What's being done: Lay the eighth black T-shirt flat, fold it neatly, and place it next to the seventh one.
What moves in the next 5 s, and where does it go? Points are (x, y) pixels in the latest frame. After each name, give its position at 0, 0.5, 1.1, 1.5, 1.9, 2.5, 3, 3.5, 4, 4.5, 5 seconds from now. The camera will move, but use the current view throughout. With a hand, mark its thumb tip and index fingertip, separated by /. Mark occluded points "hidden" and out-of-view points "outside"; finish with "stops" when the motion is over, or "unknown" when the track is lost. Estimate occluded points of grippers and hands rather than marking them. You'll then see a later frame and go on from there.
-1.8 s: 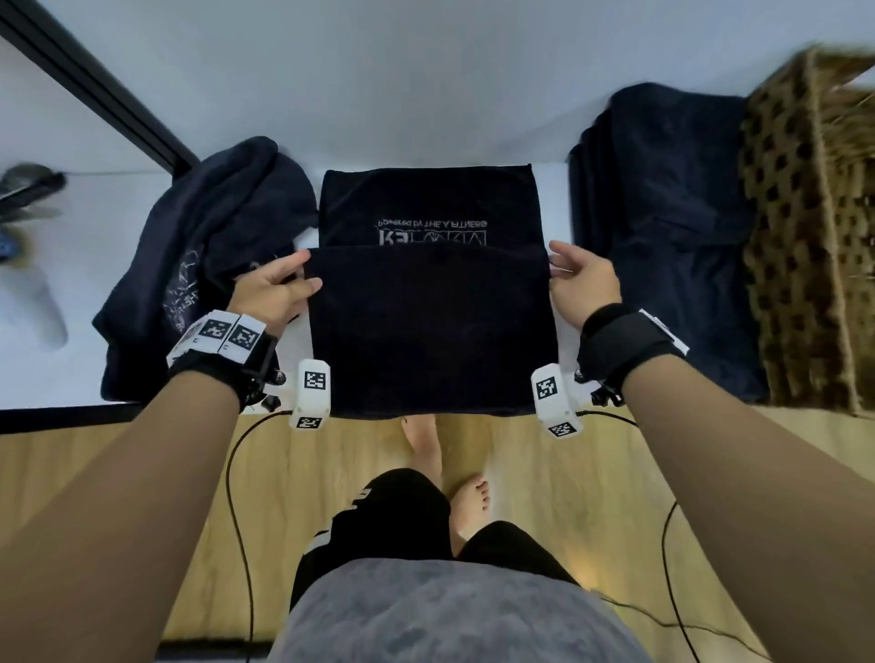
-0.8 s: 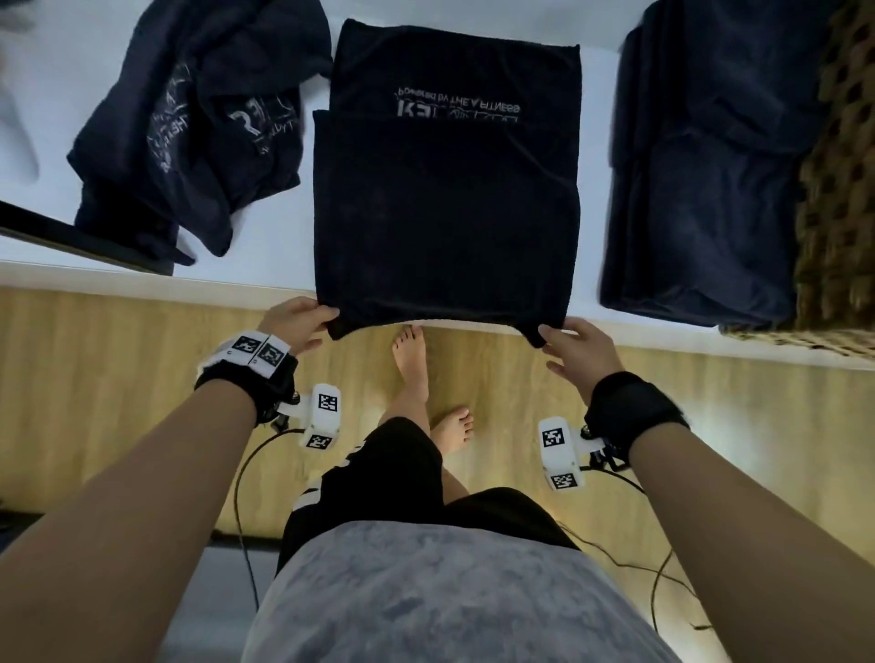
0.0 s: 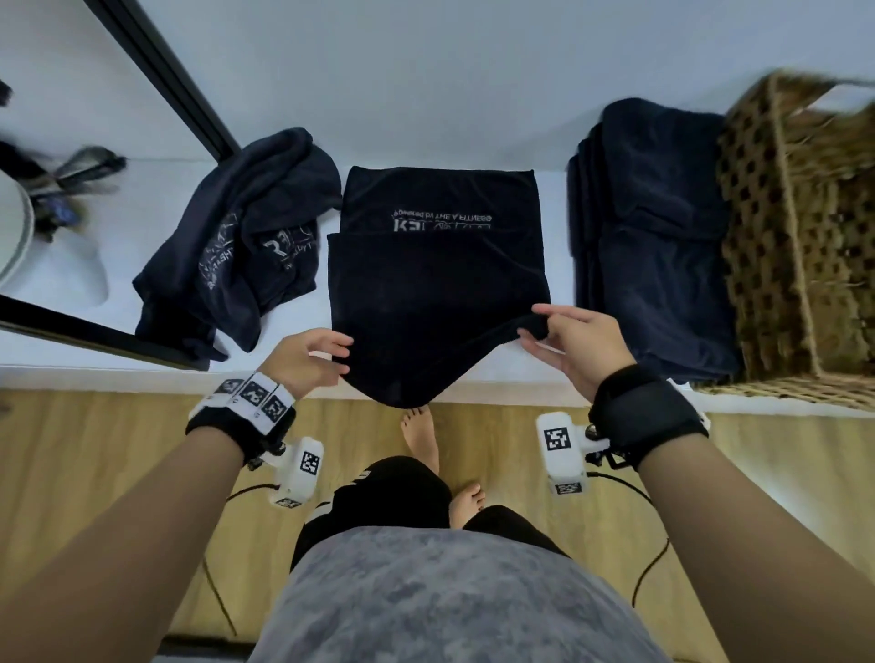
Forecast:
black cloth with white logo: (437, 280) (433, 271) (435, 229) (433, 231) (438, 243) (440, 234) (441, 175) outside (454, 147) (471, 64) (470, 186)
left hand: (333, 379)/(351, 348) (376, 371)/(372, 351) (342, 203)/(346, 192) (339, 163)/(341, 173) (367, 171)/(356, 176) (372, 179)/(356, 180) (307, 109)/(293, 102) outside outside outside (289, 173)/(307, 175)
right hand: (550, 332)/(532, 314) (534, 282)/(527, 281) (545, 186)/(544, 196) (530, 167)/(531, 169) (519, 179)/(525, 182) (532, 173)/(537, 175) (591, 133)/(589, 129) outside outside outside (629, 188)/(621, 192)

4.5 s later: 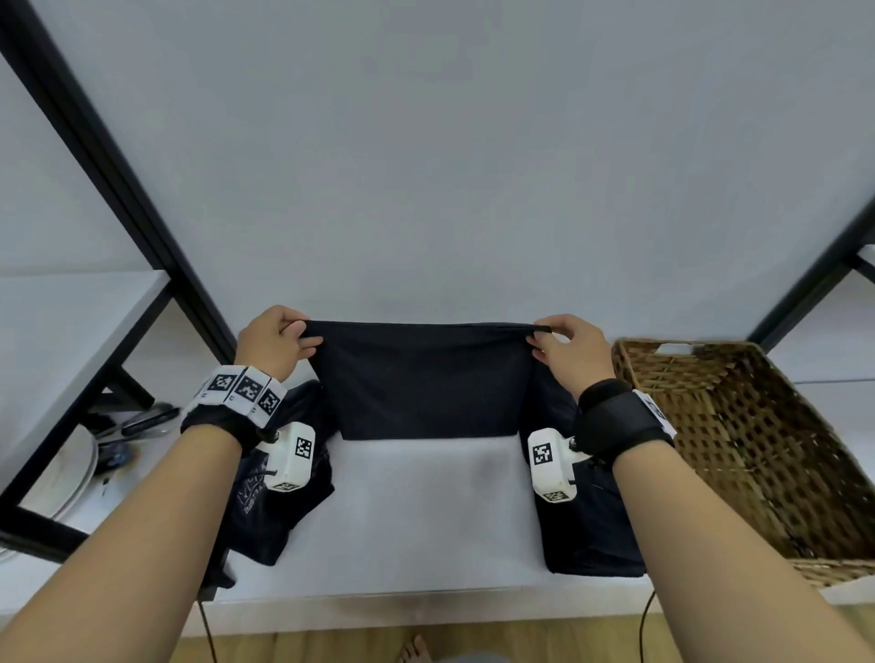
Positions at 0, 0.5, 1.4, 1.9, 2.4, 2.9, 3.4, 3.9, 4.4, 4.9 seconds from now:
black cloth with white logo: (427, 379) (434, 434) (429, 489) (425, 486) (423, 500) (409, 518) (421, 521) (418, 525) (580, 478) (587, 496)
left hand: (292, 323)/(305, 325) (316, 434)/(328, 436) (332, 460)/(340, 463) (344, 446)/(345, 439) (363, 498)/(350, 508) (399, 505)/(385, 493) (426, 514)/(426, 518) (404, 518)/(395, 519) (565, 462)/(555, 456) (579, 476)/(553, 456)
right hand: (538, 338)/(533, 329) (538, 427)/(533, 431) (511, 458)/(505, 449) (499, 446)/(512, 446) (482, 499)/(497, 488) (437, 523)/(432, 513) (461, 505)/(465, 513) (430, 515)/(438, 514) (608, 463)/(626, 441) (606, 487)/(607, 458)

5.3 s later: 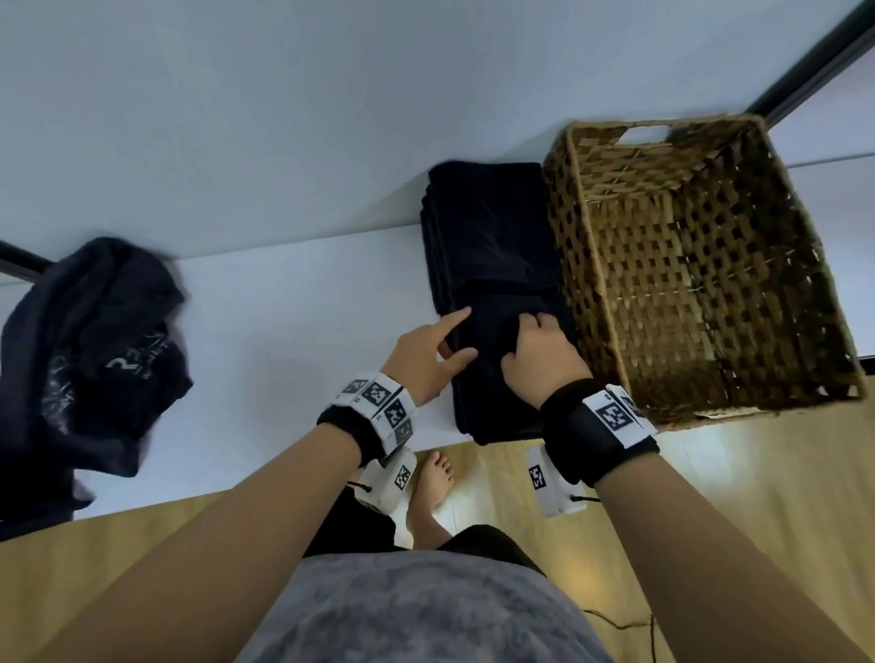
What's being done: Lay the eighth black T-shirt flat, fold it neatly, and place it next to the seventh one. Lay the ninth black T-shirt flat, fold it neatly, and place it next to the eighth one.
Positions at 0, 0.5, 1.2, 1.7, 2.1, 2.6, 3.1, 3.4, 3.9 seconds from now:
black cloth with white logo: (500, 358) (520, 364) stops
black cloth with white logo: (62, 369) (69, 384) (60, 343) outside outside (121, 645) (297, 520) (288, 503) (303, 404)
left hand: (473, 349)/(468, 307) (116, 398)/(106, 400) outside unknown
right hand: (510, 353)/(523, 321) (239, 385)/(241, 381) (66, 336)/(63, 323) unknown

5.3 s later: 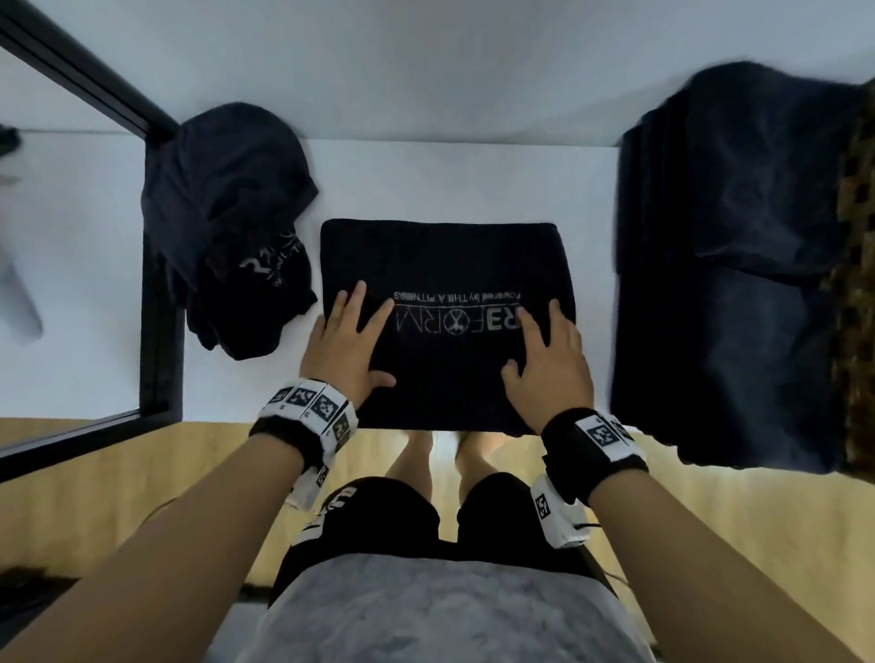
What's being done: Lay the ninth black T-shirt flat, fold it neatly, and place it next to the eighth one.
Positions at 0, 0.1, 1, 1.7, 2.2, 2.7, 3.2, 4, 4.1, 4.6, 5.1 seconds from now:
black cloth with white logo: (446, 328) (449, 321) (441, 288) (445, 319) (451, 320) (457, 381) (449, 335) (455, 313) (455, 309) (454, 312) (457, 361)
left hand: (393, 378)/(385, 297) (390, 362)/(382, 282) (391, 291)/(373, 235) (342, 425)/(348, 421) (361, 424)/(355, 428) (297, 422)/(292, 420) (289, 307)/(294, 280) (349, 394)/(336, 403) (359, 416)/(340, 432) (343, 433)/(341, 457) (300, 435)/(299, 434)
right hand: (512, 359)/(526, 307) (519, 340)/(528, 292) (534, 384)/(544, 390) (493, 444)/(482, 450) (495, 438)/(496, 455) (572, 444)/(587, 465) (590, 322)/(587, 309) (559, 422)/(573, 422) (558, 445)/(575, 450) (548, 437)/(549, 443) (589, 449)/(580, 436)

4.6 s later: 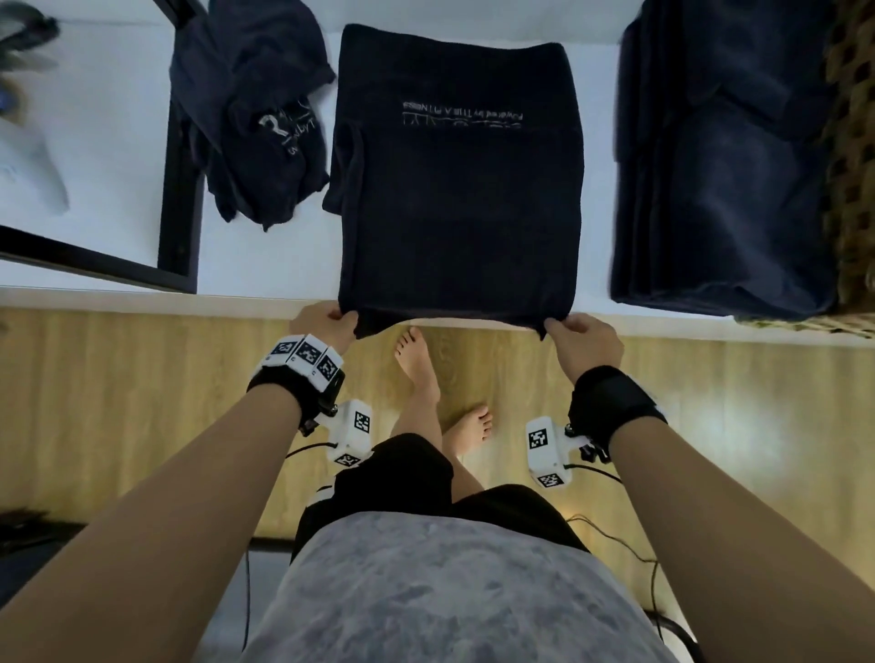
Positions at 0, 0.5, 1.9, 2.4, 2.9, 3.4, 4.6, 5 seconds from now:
black cloth with white logo: (461, 185) (463, 198) (454, 137) (453, 130) (456, 126) (461, 90) hidden outside
left hand: (351, 310)/(348, 329) (312, 279)/(311, 276) (378, 54)/(374, 55) (394, 62)/(382, 59) (362, 20)/(346, 26) outside unknown
right hand: (549, 318)/(550, 327) (589, 298)/(580, 280) (539, 71)/(546, 67) (537, 59)/(549, 52) (557, 68)/(560, 63) (674, 70)/(661, 76) unknown

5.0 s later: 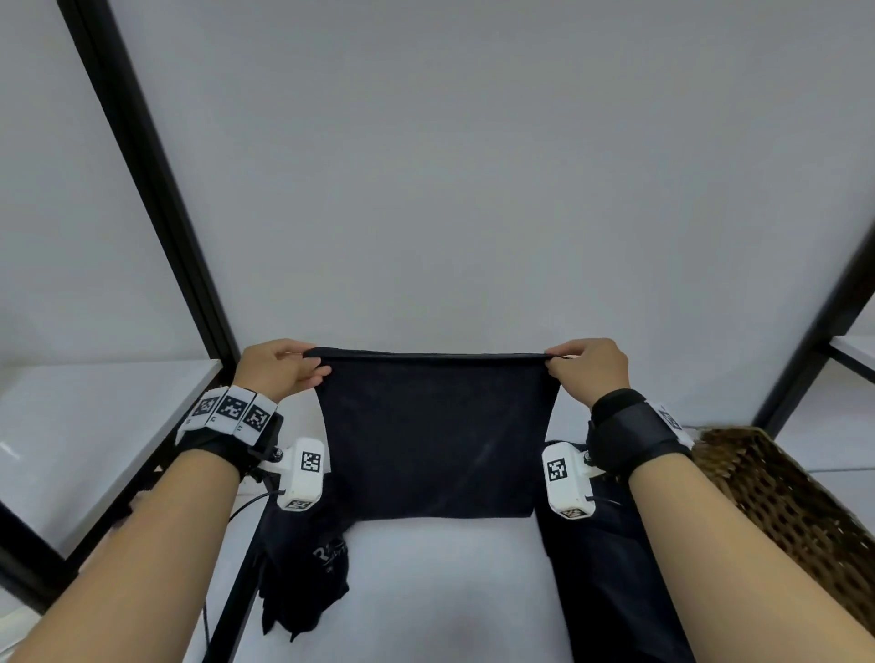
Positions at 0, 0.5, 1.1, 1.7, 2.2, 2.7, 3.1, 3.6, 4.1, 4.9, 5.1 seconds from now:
black cloth with white logo: (435, 435) (429, 479) (435, 597) (433, 578) (434, 577) (438, 591) (458, 605) (413, 621) (434, 623) (454, 627) (444, 631)
left hand: (315, 365)/(314, 353) (328, 470)/(330, 464) (323, 606)/(332, 606) (345, 538)/(349, 541) (377, 550)/(373, 538) (384, 592)/(377, 553) (380, 613)/(352, 611) (348, 628)/(321, 628) (374, 637)/(368, 630) (438, 608)/(432, 608) (425, 631)/(389, 630)
right hand: (553, 359)/(541, 353) (543, 470)/(542, 477) (541, 609)/(526, 599) (520, 537)/(518, 530) (503, 564)/(498, 546) (493, 597)/(514, 550) (519, 628)/(535, 578) (472, 631)/(483, 585) (488, 636)/(498, 588) (475, 604)/(494, 604) (452, 629)/(469, 627)

